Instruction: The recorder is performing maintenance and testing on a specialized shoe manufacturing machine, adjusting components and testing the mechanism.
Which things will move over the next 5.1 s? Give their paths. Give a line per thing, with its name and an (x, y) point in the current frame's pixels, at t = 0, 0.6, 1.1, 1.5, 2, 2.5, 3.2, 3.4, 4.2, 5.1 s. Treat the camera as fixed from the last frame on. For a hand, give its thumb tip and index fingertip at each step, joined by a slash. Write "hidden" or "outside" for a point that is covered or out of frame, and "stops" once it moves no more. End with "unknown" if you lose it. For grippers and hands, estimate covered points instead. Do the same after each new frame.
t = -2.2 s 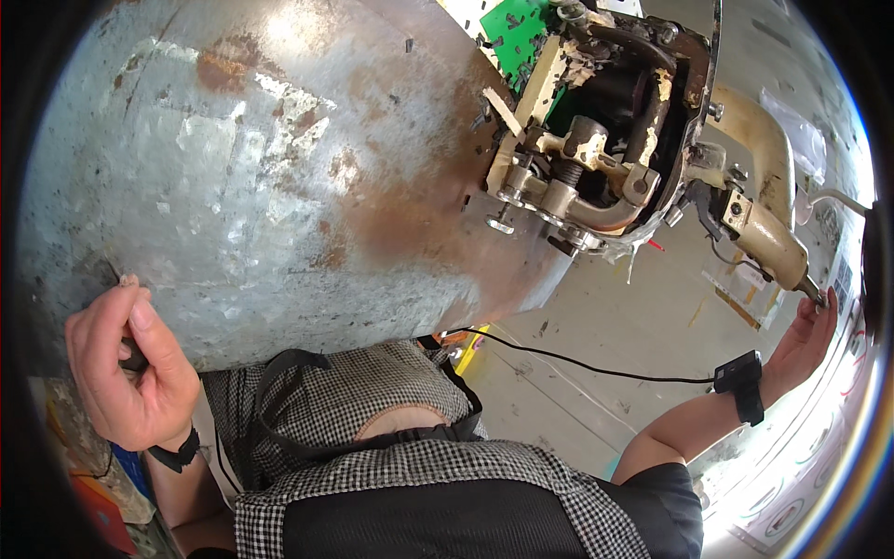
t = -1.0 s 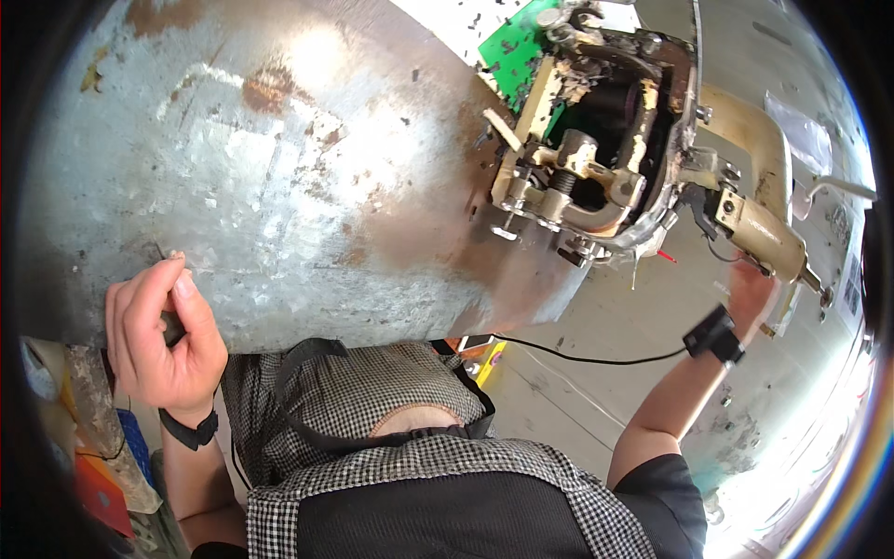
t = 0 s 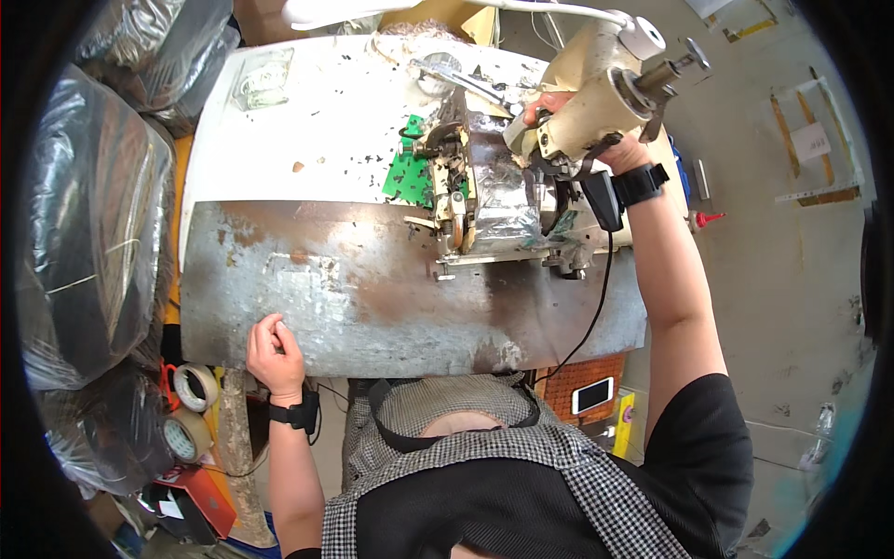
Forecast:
left hand: (277, 326)/(278, 318) (303, 313)/(301, 298) (411, 212)/(411, 202) (451, 198)/(457, 202) (470, 214)/(497, 206) (487, 196)/(508, 193) (459, 213)/(479, 208) (468, 213)/(484, 213) (445, 229)/(465, 225) (445, 139)/(451, 135)
right hand: (562, 103)/(541, 112) (554, 108)/(537, 95) (538, 112)/(530, 104) (601, 172)/(614, 160) (600, 179)/(614, 166) (598, 177)/(613, 166) (600, 177)/(614, 166) (599, 177)/(612, 165) (601, 178)/(610, 165) (607, 194)/(623, 172)

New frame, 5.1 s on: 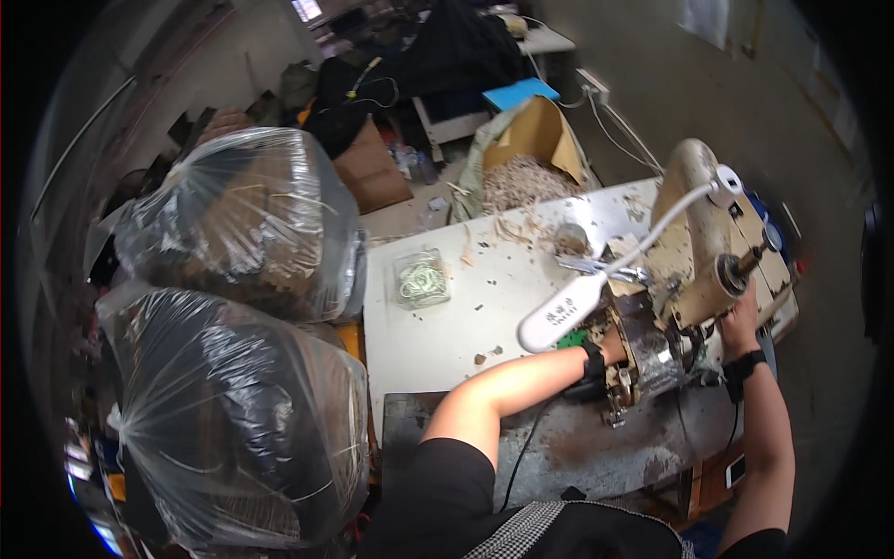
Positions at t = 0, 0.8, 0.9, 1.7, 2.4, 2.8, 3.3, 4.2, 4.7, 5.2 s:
left hand: (588, 299)/(590, 291) (631, 312)/(631, 305) (630, 311)/(629, 304) (633, 330)/(631, 327) (649, 340)/(654, 323) (624, 358)/(633, 347) (603, 336)/(607, 325) outside (606, 473)/(612, 433) (697, 502)/(705, 465)
right hand: (723, 298)/(730, 271) (727, 292)/(731, 260) (729, 293)/(732, 260) (729, 287)/(733, 257) (719, 289)/(727, 272) (714, 286)/(721, 268) (715, 286)/(720, 269) (716, 283)/(719, 268) (711, 337)/(718, 309) (670, 437)/(603, 465)

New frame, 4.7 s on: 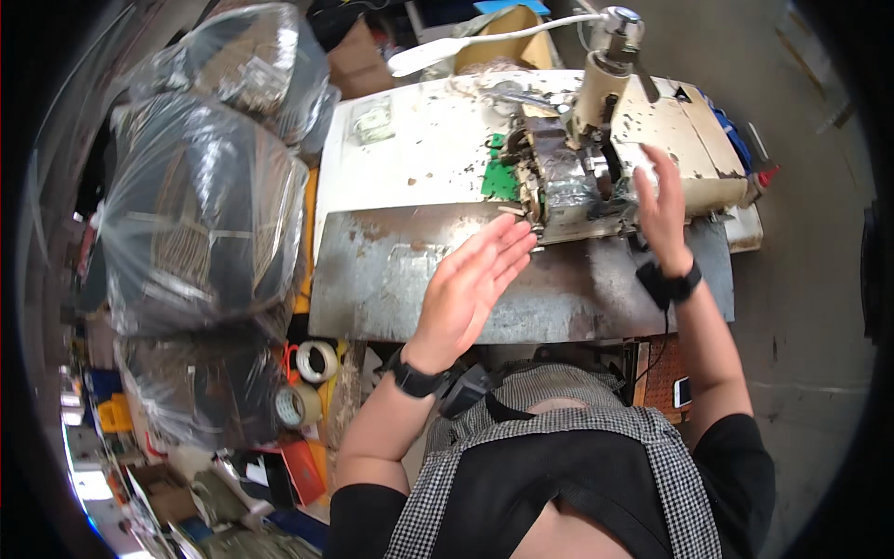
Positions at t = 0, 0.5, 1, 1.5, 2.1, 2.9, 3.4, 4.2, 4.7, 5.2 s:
left hand: (493, 245)/(510, 217) (614, 328)/(608, 252) outside outside outside outside (234, 445)/(239, 433) (287, 427)/(284, 428) (296, 425)/(289, 423) (291, 428)/(292, 435)
right hand: (638, 174)/(645, 148) (566, 218)/(491, 233) (503, 344)/(495, 339) (489, 347)/(482, 346) (512, 342)/(506, 341) (515, 439)/(516, 414) (743, 295)/(736, 297) (606, 501)/(594, 467) (528, 374)/(544, 350) (509, 351)/(533, 339)

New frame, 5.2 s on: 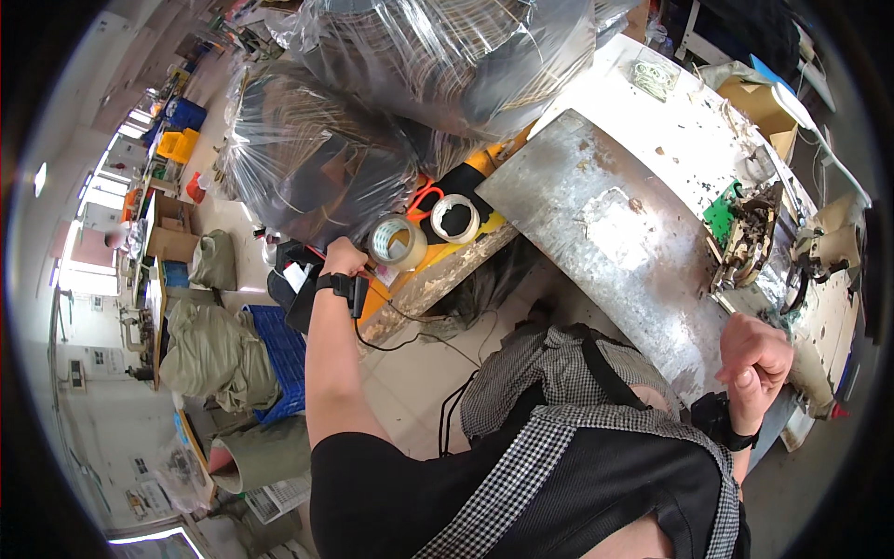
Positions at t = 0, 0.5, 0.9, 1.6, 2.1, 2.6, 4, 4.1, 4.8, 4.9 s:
thin red-handled tool on a cord: (319, 253) (303, 279) (404, 225) (543, 215) (529, 224) (580, 224) (795, 243) (793, 223) (745, 207) (740, 210)
left hand: (363, 260)/(358, 267) (303, 293)/(306, 277) (398, 282)/(413, 252) (526, 209)/(552, 228) (520, 231)/(530, 246) (573, 223)/(569, 234) (776, 240)/(770, 232) (774, 232)/(767, 224) (724, 196)/(712, 201) (722, 206)/(710, 208)
right hand: (739, 374)/(731, 375) (741, 369)/(738, 383) (792, 425)/(791, 425) (783, 418)/(778, 421) (785, 429)/(780, 426) (782, 429)/(777, 432) (827, 331)/(827, 329) stops

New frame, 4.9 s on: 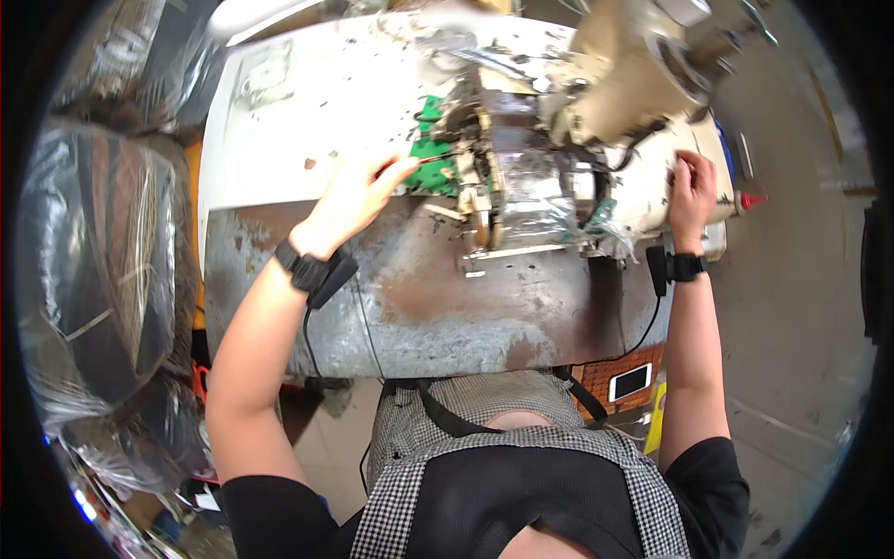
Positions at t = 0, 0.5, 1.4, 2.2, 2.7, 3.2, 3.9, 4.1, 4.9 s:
thin red-handled tool on a cord: (430, 159) hidden hidden hidden (426, 164) (539, 305) (525, 323) (545, 313) (593, 202)
left hand: (414, 165)/(404, 175) (509, 176)/(505, 172) (517, 177)/(509, 168) (502, 164)/(491, 161) (414, 187)/(413, 181) (502, 329)/(493, 298) (429, 330)/(427, 339) (381, 373)/(370, 375) (412, 391)/(413, 379)
right hand: (684, 163)/(681, 155) (702, 170)/(702, 164) (710, 165)/(707, 155) (701, 170)/(701, 167) (669, 199)/(672, 195) (540, 302)/(512, 296) (540, 339)/(525, 339) (556, 333)/(543, 328) (605, 229)/(607, 220)

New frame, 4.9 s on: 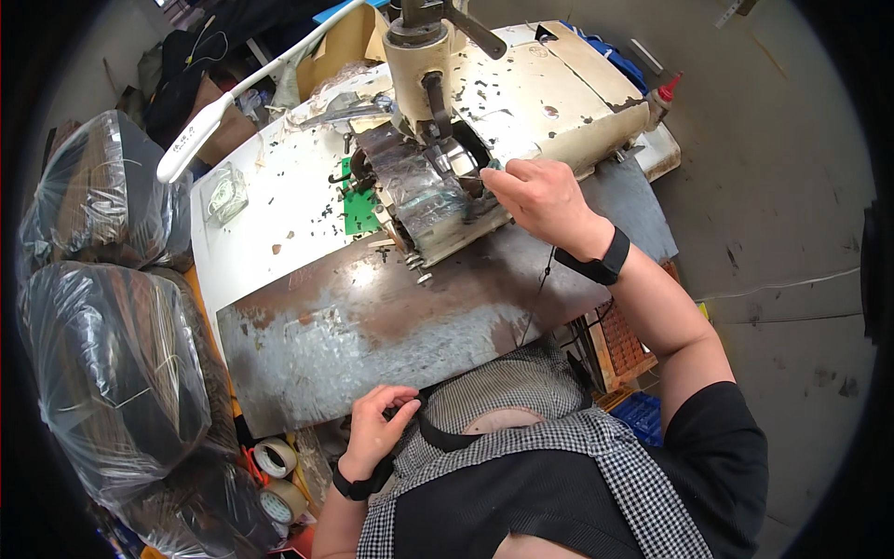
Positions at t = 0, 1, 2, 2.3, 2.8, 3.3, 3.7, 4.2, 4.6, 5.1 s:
thin red-handled tool on a cord: (475, 173) (355, 301) (355, 314) (348, 324) (350, 328) (367, 252) hidden hidden hidden hidden
metal machine adjustment knob: hidden (543, 219) (551, 217) (549, 212) (558, 214) (564, 209) (556, 208) stops
left hand: (415, 405)/(413, 394) (360, 315)/(374, 320) (356, 331)/(370, 333) (353, 339)/(366, 341) (354, 342)/(368, 344) (362, 272)/(371, 262) (428, 227)/(414, 228) (437, 208)/(419, 215) stops
right hand: (501, 188)/(495, 180) (554, 198)/(539, 209) (553, 202)/(545, 228) (545, 200)/(555, 208) (539, 205)/(554, 218) (567, 196)/(555, 208) (628, 168)/(632, 150) (629, 181)/(629, 168) (509, 211)/(515, 219) (507, 210)/(516, 200)

